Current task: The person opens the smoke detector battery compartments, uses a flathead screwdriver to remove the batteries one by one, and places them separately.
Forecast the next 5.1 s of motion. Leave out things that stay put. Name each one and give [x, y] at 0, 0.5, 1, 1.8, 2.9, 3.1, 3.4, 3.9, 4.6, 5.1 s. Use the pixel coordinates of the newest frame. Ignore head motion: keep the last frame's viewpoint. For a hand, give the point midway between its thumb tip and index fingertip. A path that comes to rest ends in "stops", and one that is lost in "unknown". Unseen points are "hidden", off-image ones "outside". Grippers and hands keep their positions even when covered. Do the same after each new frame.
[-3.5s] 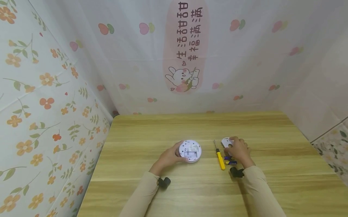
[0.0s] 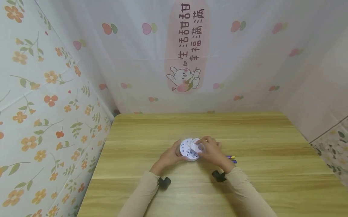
white battery cover plate: [196, 146] [191, 148] stops
right hand: [199, 150] [192, 152] [189, 152] [189, 153] [198, 151] stops

